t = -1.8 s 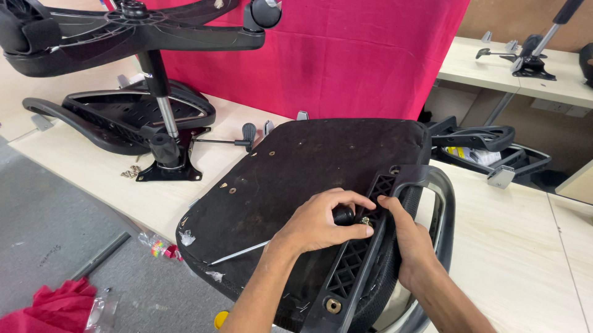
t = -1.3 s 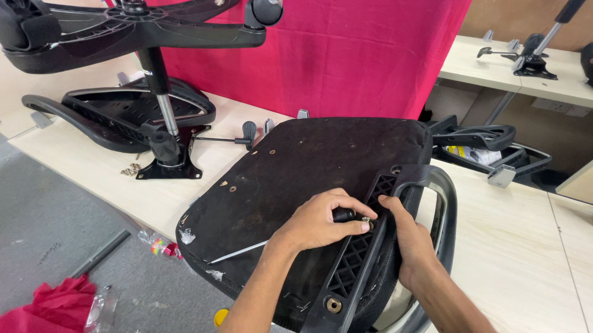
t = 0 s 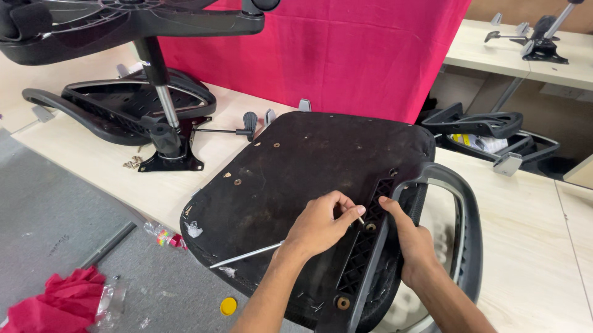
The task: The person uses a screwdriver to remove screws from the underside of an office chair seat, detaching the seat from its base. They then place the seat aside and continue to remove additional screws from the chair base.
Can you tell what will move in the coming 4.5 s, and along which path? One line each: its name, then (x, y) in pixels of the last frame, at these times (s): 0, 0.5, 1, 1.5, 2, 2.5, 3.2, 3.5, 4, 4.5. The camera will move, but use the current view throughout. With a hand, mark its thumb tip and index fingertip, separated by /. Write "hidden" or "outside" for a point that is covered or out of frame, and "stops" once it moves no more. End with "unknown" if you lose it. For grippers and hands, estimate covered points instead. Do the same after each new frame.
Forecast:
black-handled screwdriver: (281, 243) (278, 260) (243, 262) (106, 300) (85, 200) (84, 172) (113, 166) (125, 168) (164, 192) (260, 254)
black loop armrest with silver trim: (385, 239) (385, 255) (374, 250) stops
metal screw: (360, 219) (346, 220) (314, 206) (186, 200) (111, 190) (105, 165) hidden hidden hidden hidden
left hand: (363, 210)/(350, 212) (349, 205)/(350, 212) (311, 194)/(314, 199) (178, 202)/(189, 205) (99, 192)/(107, 186) (94, 168)/(99, 169) (115, 170)/(119, 171) (126, 173)/(129, 173) (160, 198)/(168, 204) (262, 264)/(266, 263)
right hand: (383, 201)/(376, 224) (378, 224)/(379, 252) (316, 201)/(317, 194) (185, 219)/(189, 203) (119, 197)/(128, 187) (108, 170)/(115, 165) (116, 150)/(122, 146) (106, 156)/(111, 153) (176, 207)/(187, 211) (312, 270)/(343, 262)

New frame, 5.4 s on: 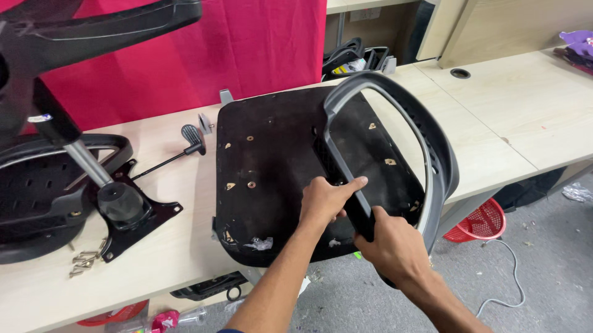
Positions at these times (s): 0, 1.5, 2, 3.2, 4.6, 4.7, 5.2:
black-handled screwdriver: hidden outside outside outside (122, 248) (122, 246) (121, 235)
black loop armrest with silver trim: (357, 190) outside outside outside stops
handful of metal screws: (86, 261) (86, 261) (86, 261) (86, 261) (88, 244) (86, 244) (93, 237)
left hand: (364, 179)/(347, 201) outside outside outside (79, 256)/(80, 240) (76, 252)/(79, 241) (83, 242)/(85, 237)
right hand: (357, 237)/(375, 230) outside outside outside/(10, 230) (86, 235)/(99, 241) (89, 234)/(98, 239) (95, 231)/(108, 237)

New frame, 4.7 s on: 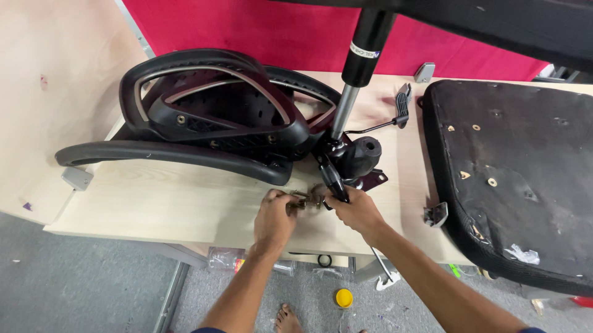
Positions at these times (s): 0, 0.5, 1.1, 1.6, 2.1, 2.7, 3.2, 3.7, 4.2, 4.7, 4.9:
black-handled screwdriver: (356, 220) (340, 205) (359, 216) (363, 221) (362, 222) (362, 221) (362, 223) (362, 223) (356, 220) (331, 226) (322, 224)
handful of metal screws: (299, 203) (307, 197) hidden hidden hidden hidden hidden hidden (305, 197) (276, 194) (276, 194)
left hand: (295, 208)/(297, 198) (305, 201)/(305, 197) (304, 202)/(308, 193) (309, 197)/(308, 182) (310, 193)/(305, 177) (313, 185)/(309, 182) (317, 197)/(309, 188) (315, 200)/(312, 190) (297, 187)/(310, 198) (279, 190)/(273, 187) (282, 191)/(278, 192)
right hand: (326, 198)/(328, 205) (317, 194)/(322, 202) (331, 196)/(330, 198) (337, 200)/(335, 206) (335, 198)/(336, 207) (336, 198)/(338, 209) (337, 200)/(337, 208) (336, 198)/(338, 208) (333, 199)/(329, 201) (301, 221)/(310, 210) (297, 215)/(304, 204)

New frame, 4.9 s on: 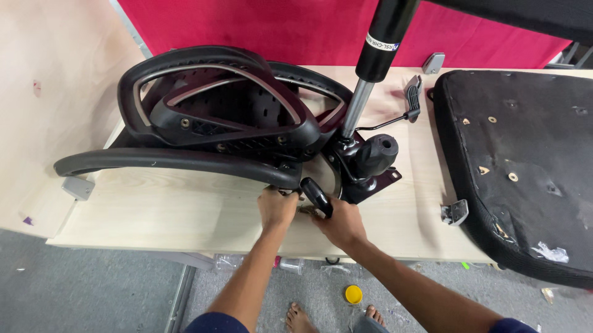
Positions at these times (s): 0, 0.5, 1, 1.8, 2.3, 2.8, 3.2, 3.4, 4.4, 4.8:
black-handled screwdriver: (339, 225) (342, 216) (373, 222) (507, 228) (587, 212) (536, 157) (503, 153) (509, 148) (577, 88) (573, 89)
handful of metal screws: (291, 194) (301, 200) (305, 198) (395, 216) (419, 196) (440, 179) (457, 165) (462, 165) stops
metal screw: hidden hidden hidden hidden hidden hidden hidden hidden (476, 159) (510, 154)
left hand: (297, 191)/(292, 192) (310, 206)/(305, 197) (311, 202)/(307, 197) (405, 213)/(402, 218) (523, 202)/(525, 209) (458, 162)/(462, 166) (474, 167)/(465, 165) (481, 160)/(473, 158) stops
right hand: (313, 216)/(320, 204) (318, 204)/(324, 197) (347, 199)/(347, 204) (470, 212)/(465, 212) (555, 220)/(549, 208) (511, 160)/(504, 168) (485, 159)/(485, 162) (491, 156)/(497, 160) (592, 72)/(563, 51) (584, 80)/(555, 58)

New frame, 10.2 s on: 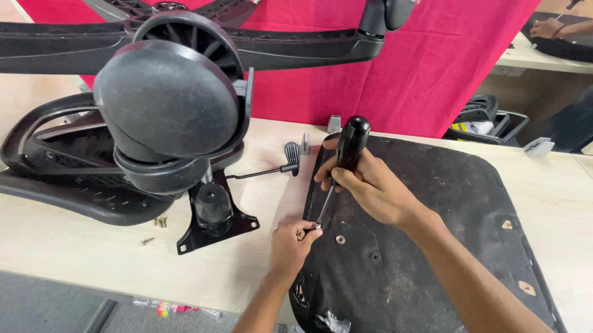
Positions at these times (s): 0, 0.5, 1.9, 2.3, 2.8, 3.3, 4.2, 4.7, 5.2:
right hand: (341, 167)/(326, 146) (342, 165)/(327, 145) (335, 174)/(325, 166) (322, 178)/(329, 171) (319, 180)/(327, 169) (329, 178)/(332, 165) (331, 175)/(328, 170) (330, 176)/(328, 169) (340, 169)/(333, 160)

